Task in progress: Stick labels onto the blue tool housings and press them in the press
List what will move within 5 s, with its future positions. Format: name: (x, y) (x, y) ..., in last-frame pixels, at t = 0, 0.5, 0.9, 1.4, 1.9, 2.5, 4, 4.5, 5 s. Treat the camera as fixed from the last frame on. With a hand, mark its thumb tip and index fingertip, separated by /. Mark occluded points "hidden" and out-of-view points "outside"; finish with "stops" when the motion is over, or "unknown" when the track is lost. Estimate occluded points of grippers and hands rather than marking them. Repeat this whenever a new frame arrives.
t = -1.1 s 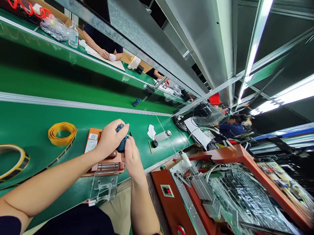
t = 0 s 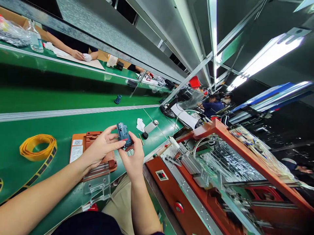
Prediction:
blue tool housing: (124, 135) (136, 147) (161, 174) (153, 194) (151, 195) (150, 196) (150, 194) (149, 193) (147, 193)
left hand: (126, 141)/(121, 126) (142, 154)/(137, 140) (169, 185)/(162, 167) (149, 205)/(156, 195) (140, 197)/(150, 192) stops
right hand: (120, 146)/(128, 132) (133, 158)/(139, 144) (191, 196)/(193, 187) outside outside stops

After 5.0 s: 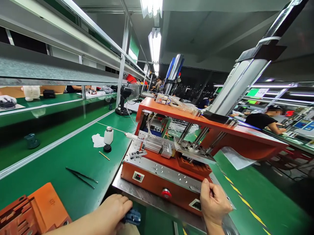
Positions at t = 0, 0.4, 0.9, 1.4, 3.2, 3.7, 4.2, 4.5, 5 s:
blue tool housing: (132, 217) (132, 217) (131, 216) (138, 201) hidden hidden hidden hidden hidden
blue tool housing: (31, 141) (31, 141) (31, 141) (31, 141) (31, 141) (31, 141) (31, 141) (31, 141) (3, 158)
left hand: (122, 232)/(129, 215) (121, 233)/(129, 214) (120, 230)/(129, 214) (135, 208)/(141, 192) (153, 192)/(151, 180) unknown
right hand: (205, 180)/(203, 190) (205, 180)/(203, 189) (204, 180)/(203, 189) (197, 163)/(196, 156) unknown

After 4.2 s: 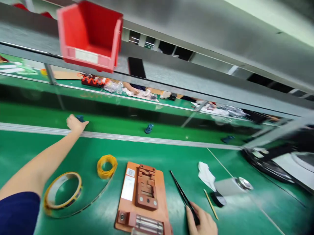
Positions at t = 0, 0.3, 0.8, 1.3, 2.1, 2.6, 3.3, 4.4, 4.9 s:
blue tool housing: (79, 119) (67, 121) stops
blue tool housing: (149, 129) (149, 129) (153, 136) (148, 172) (148, 181) stops
black tweezers: (184, 196) (185, 197) (186, 196) (190, 199) (190, 199) (186, 191) (184, 193) (142, 173) (174, 176)
yellow label strip roll: (107, 166) (107, 166) (107, 166) (107, 166) (107, 166) (107, 166) (107, 170) (95, 195) (102, 174)
clear hinged jig cover: outside outside outside outside (145, 232) (143, 194) (143, 199) stops
left hand: (89, 119)/(75, 114) (136, 123)/(133, 113) (161, 131)/(160, 131) (160, 167)/(155, 160) outside/(152, 234) (146, 188)/(148, 184) (111, 180)/(115, 171) (103, 184)/(99, 182) (119, 171)/(109, 168)
right hand: (188, 209)/(190, 205) (189, 209)/(190, 206) (192, 208)/(192, 205) (151, 191)/(153, 160) (163, 195)/(158, 177) (183, 196)/(180, 189) (190, 208)/(187, 204) (127, 177)/(129, 171) (154, 178)/(155, 176)

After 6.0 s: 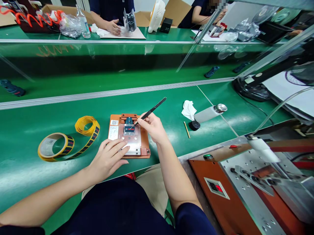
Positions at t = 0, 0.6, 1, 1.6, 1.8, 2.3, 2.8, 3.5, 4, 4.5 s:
blue tool housing: (129, 125) (129, 125) (129, 125) (129, 125) (129, 125) (129, 125) (128, 127) (137, 122) (143, 128) (132, 129)
black tweezers: (151, 111) (151, 111) (154, 111) (167, 126) (170, 131) stops
clear hinged jig cover: (130, 138) (130, 138) (130, 139) (128, 172) (129, 170) (130, 172) (130, 170) (127, 173) stops
left hand: (126, 159)/(130, 148) (130, 155)/(133, 138) (133, 156)/(135, 134) (120, 186)/(130, 191) (124, 186)/(132, 183) (124, 183)/(131, 182) (124, 185)/(131, 184) (135, 118)/(137, 105) (143, 120)/(146, 109) (136, 111)/(134, 121)
right hand: (138, 119)/(140, 119) (138, 120)/(140, 119) (143, 116)/(146, 115) (167, 134)/(168, 128) (153, 135)/(147, 127) (135, 130)/(128, 129) (130, 127)/(125, 125) (135, 136)/(141, 124) (148, 124)/(145, 132) unknown

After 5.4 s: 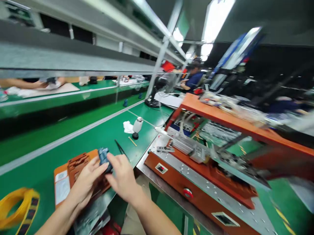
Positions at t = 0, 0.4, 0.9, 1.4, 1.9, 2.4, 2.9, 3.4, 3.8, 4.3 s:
blue tool housing: (105, 159) (142, 164) (151, 177) (159, 187) (159, 192) (156, 190) (155, 191) (154, 192) stops
left hand: (110, 162)/(108, 153) (151, 167)/(145, 161) unknown
right hand: (108, 173)/(106, 155) (161, 173)/(160, 161) (223, 185)/(221, 192) (226, 185)/(223, 193) (227, 186)/(223, 194) (227, 187)/(223, 196) (227, 190)/(225, 195) stops

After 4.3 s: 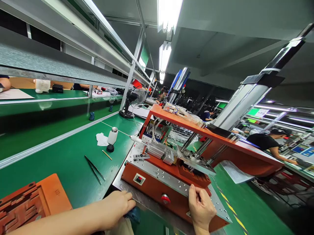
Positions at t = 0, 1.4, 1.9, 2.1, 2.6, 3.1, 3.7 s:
blue tool housing: (133, 214) (133, 214) (134, 214) (133, 214) (131, 215) (129, 215) (147, 196)
left hand: (122, 221)/(131, 212) (122, 220)/(130, 212) (122, 221)/(130, 213) (121, 221)/(131, 212) (120, 219)/(135, 211) (118, 216)/(132, 209) (142, 199)/(152, 184)
right hand: (192, 186)/(191, 192) (192, 186)/(191, 192) (192, 185)/(191, 192) (192, 185)/(191, 192) (193, 185)/(191, 195) (195, 187)/(191, 194) (195, 171)/(193, 165)

